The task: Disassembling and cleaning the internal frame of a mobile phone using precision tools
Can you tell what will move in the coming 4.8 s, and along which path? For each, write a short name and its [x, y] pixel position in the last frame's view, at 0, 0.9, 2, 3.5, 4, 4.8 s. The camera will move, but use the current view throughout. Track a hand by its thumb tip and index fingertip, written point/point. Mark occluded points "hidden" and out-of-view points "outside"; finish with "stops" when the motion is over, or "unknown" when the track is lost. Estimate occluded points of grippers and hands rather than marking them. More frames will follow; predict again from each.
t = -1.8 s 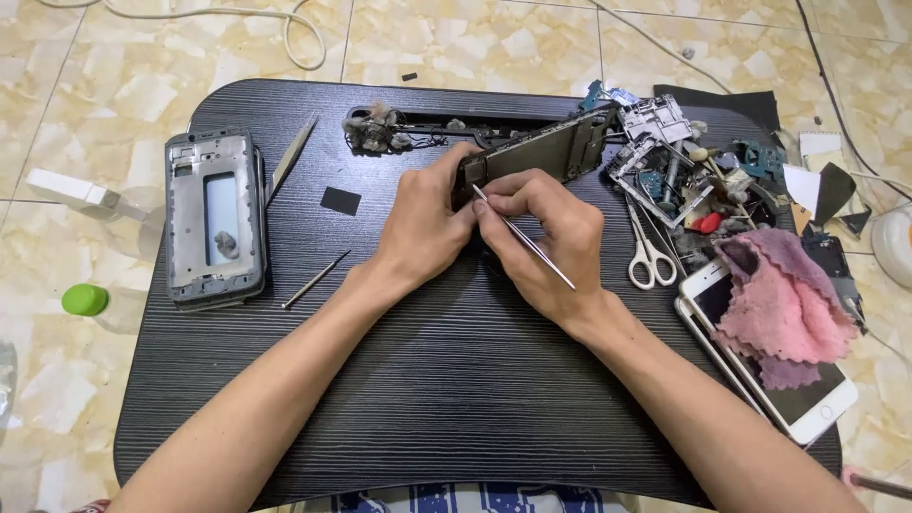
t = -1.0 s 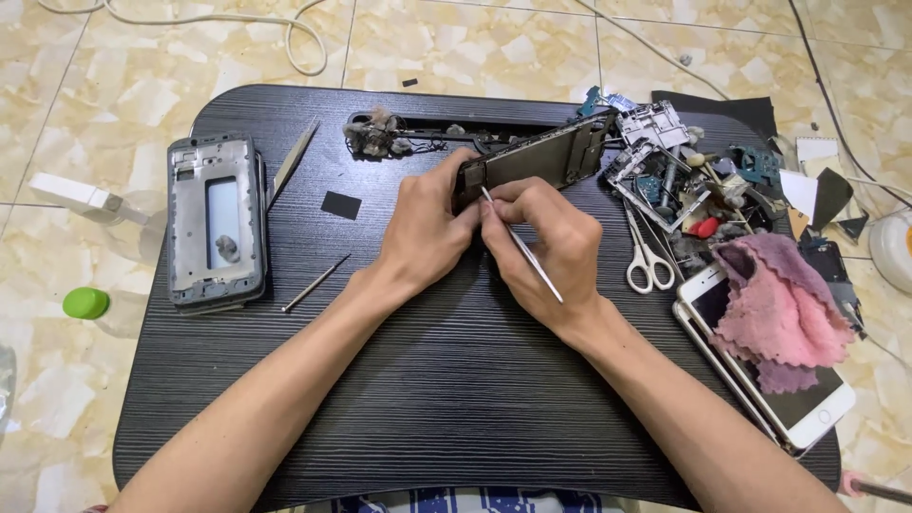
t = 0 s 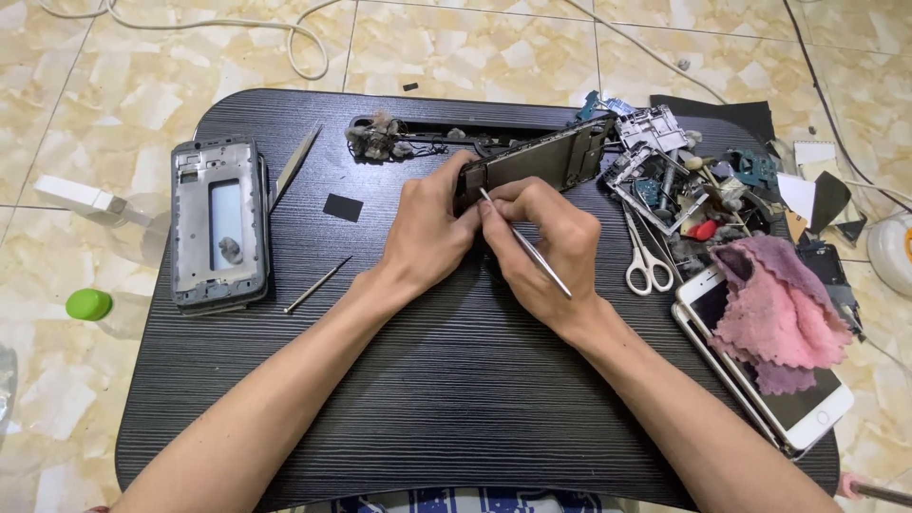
curved steel tweezers: [526, 244] [532, 245] [541, 235] [550, 226] [553, 222] [535, 243]

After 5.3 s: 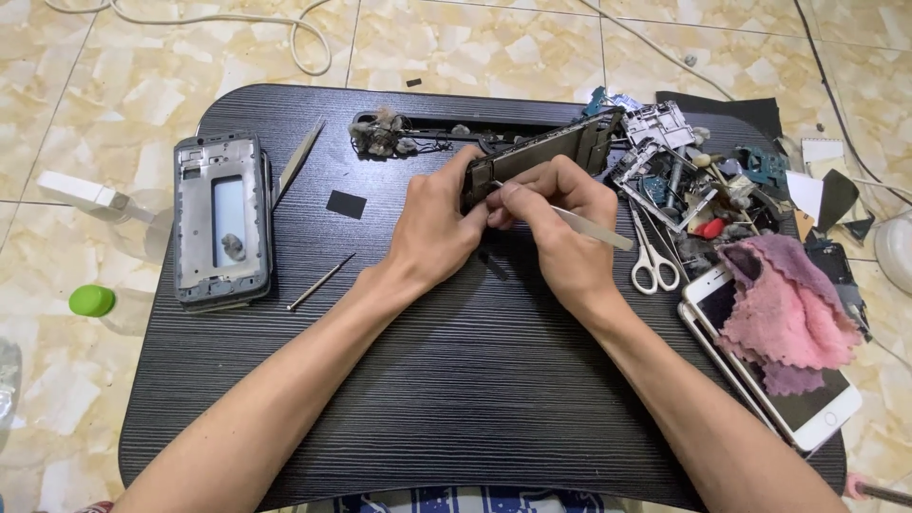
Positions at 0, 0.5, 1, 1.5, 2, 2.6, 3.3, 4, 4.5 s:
metal phone inner frame plate: [544, 154] [537, 154] [535, 156] [539, 153] [543, 149] [540, 150] [522, 162] [497, 149] [487, 120]
curved steel tweezers: [566, 218] [540, 234] [541, 230] [546, 238] [552, 234] [543, 239] [568, 212] [573, 214] [551, 231]
left hand: [485, 207]/[495, 182] [489, 206]/[493, 181] [486, 207]/[488, 177] [489, 207]/[490, 176] [492, 207]/[492, 177] [490, 206]/[490, 178] [499, 197]/[478, 131] [477, 169]/[428, 69] [482, 120]/[478, 88]
right hand: [507, 187]/[510, 208] [497, 194]/[504, 214] [497, 194]/[504, 214] [501, 191]/[507, 217] [505, 188]/[518, 215] [498, 193]/[511, 219] [511, 178]/[524, 189] [526, 178]/[538, 171] [501, 189]/[507, 182]

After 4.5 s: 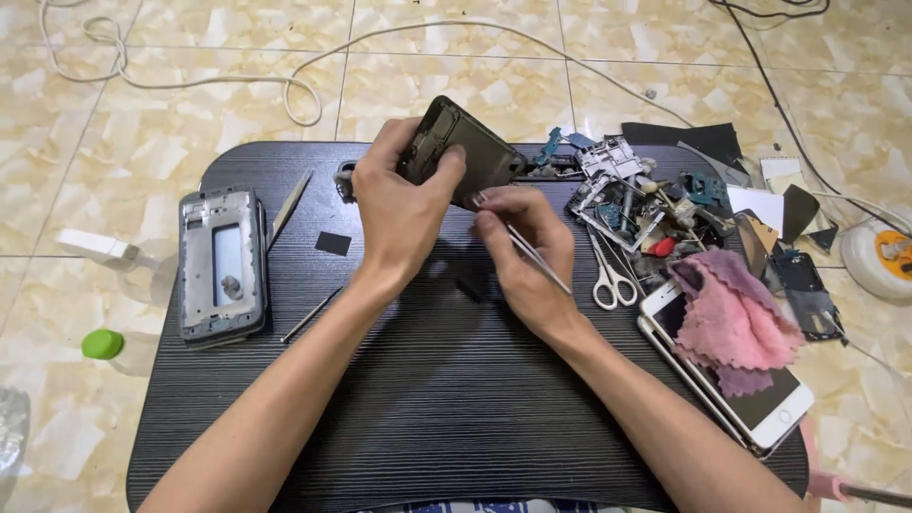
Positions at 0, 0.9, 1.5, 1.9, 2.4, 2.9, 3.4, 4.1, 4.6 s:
metal phone inner frame plate: [462, 151] [465, 162] [464, 165] [465, 172] [466, 227] [466, 234] [446, 231] [441, 231] [419, 207]
curved steel tweezers: [526, 248] [547, 208] [548, 200] [543, 209] [535, 217] [539, 210] [518, 178] [520, 195] [506, 210]
left hand: [457, 151]/[451, 124] [485, 162]/[485, 149] [485, 167]/[482, 157] [487, 173]/[480, 158] [480, 203]/[465, 163] [480, 209]/[459, 161] [465, 209]/[450, 169] [482, 249]/[444, 155] [454, 237]/[462, 158]
right hand: [478, 212]/[483, 205] [503, 154]/[520, 167] [508, 144]/[517, 169] [498, 156]/[509, 176] [490, 176]/[503, 192] [488, 183]/[498, 188] [550, 167]/[507, 153] [530, 205]/[506, 185] [512, 205]/[506, 205]

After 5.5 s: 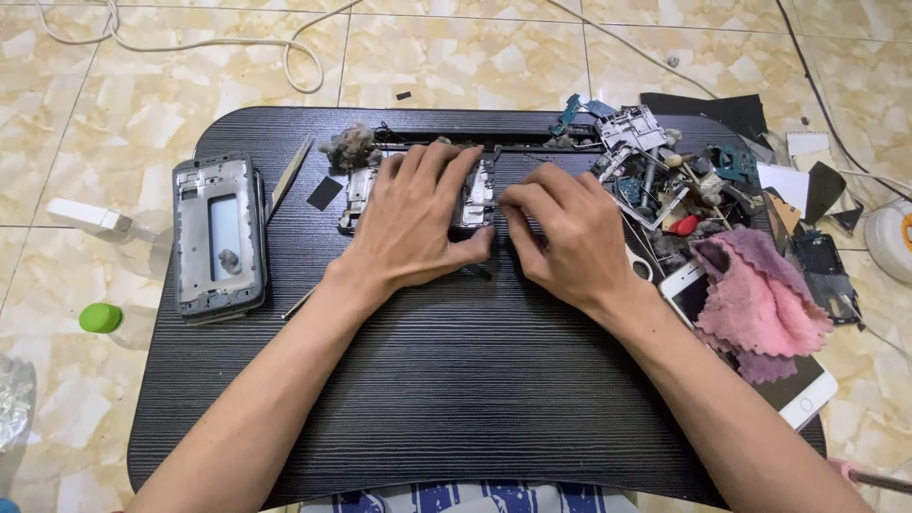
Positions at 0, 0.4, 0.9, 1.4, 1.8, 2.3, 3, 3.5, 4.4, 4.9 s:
left hand: [496, 228]/[476, 148] [488, 223]/[477, 143] [500, 223]/[471, 143] [496, 214]/[462, 144] [504, 230]/[463, 154] [502, 230]/[464, 158] [497, 226]/[459, 154] stops

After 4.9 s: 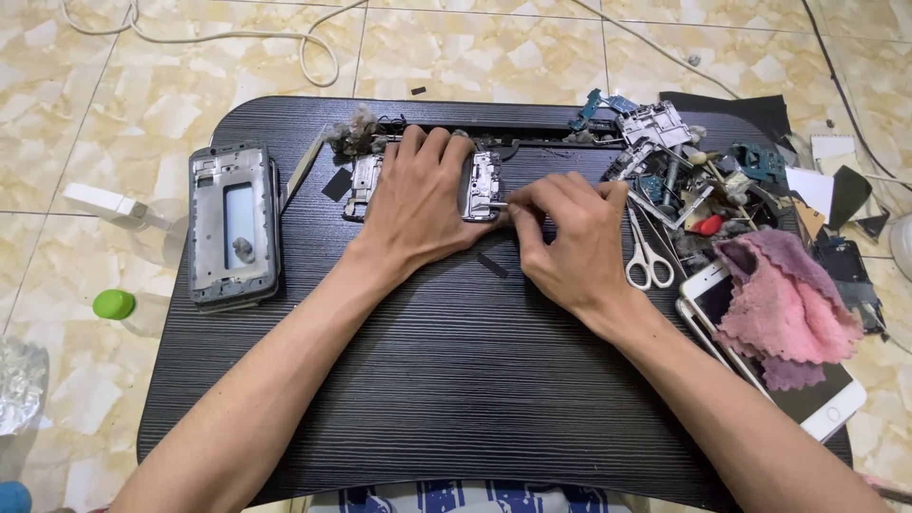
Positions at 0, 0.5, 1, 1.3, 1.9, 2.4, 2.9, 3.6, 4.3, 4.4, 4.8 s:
metal phone inner frame plate: [423, 187] [424, 186] [425, 185] [423, 184] [425, 186] [423, 186] [423, 186] [425, 186] [425, 197] [422, 200] [419, 169]
curved steel tweezers: [504, 205] [502, 203] [504, 204] [501, 201] [501, 196] [500, 198] [500, 200] [501, 211] [543, 179] [564, 180] [606, 222]
left hand: [502, 218]/[468, 149] [502, 219]/[468, 150] [499, 218]/[469, 148] [498, 218]/[470, 148] [501, 219]/[470, 151] [502, 215]/[468, 151] [498, 213]/[469, 149] [506, 219]/[470, 149] [478, 201]/[455, 146] [474, 203]/[454, 153] [434, 87]/[449, 112]
right hand: [514, 202]/[507, 204] [513, 201]/[504, 203] [514, 201]/[509, 205] [513, 196]/[506, 198] [514, 191]/[509, 193] [512, 190]/[506, 196] [511, 194]/[505, 199] [512, 197]/[509, 209] [551, 189]/[542, 178] [566, 189]/[553, 177] [468, 277]/[470, 203]

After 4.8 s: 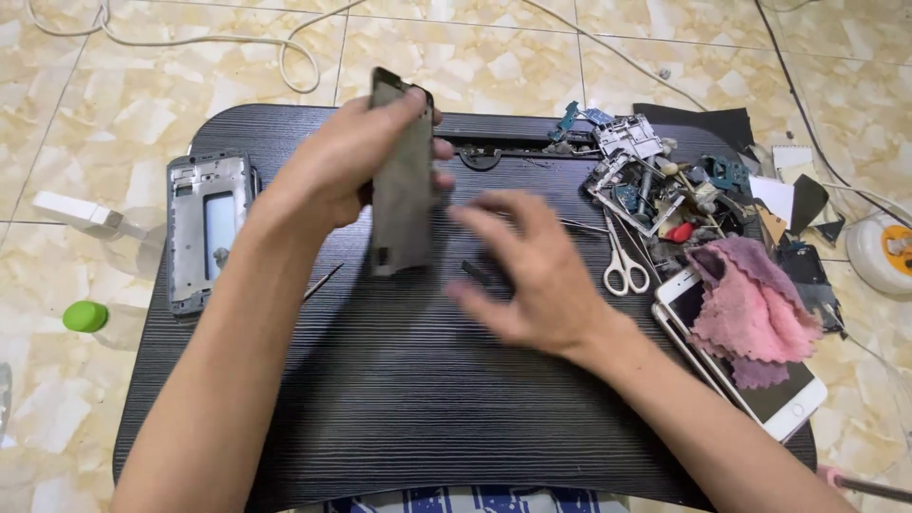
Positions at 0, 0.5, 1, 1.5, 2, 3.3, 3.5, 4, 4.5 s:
metal phone inner frame plate: [402, 174] [511, 135] [499, 168] [472, 158] [443, 228] [457, 245] stops
curved steel tweezers: [584, 227] hidden hidden hidden [522, 201] [244, 260] [243, 258] [280, 224] [497, 196]
small grey cotton wad: [221, 258] [221, 258] [221, 258] [221, 258] [221, 258] [221, 258] [219, 267] [240, 223] [461, 191]
left hand: [416, 94]/[431, 119] [427, 153]/[443, 177] [415, 159]/[422, 166] [439, 149]/[442, 144] [447, 210]/[390, 140] [438, 230]/[393, 184] [441, 226]/[398, 181] [457, 225]/[407, 207] [467, 230]/[410, 180]
right hand: [451, 281]/[452, 208] [524, 190]/[499, 139] [527, 202]/[484, 170] [516, 194]/[498, 177] [540, 214]/[522, 197] [289, 246]/[283, 248] [301, 245]/[278, 237] [330, 215]/[306, 216] [504, 197]/[508, 196]

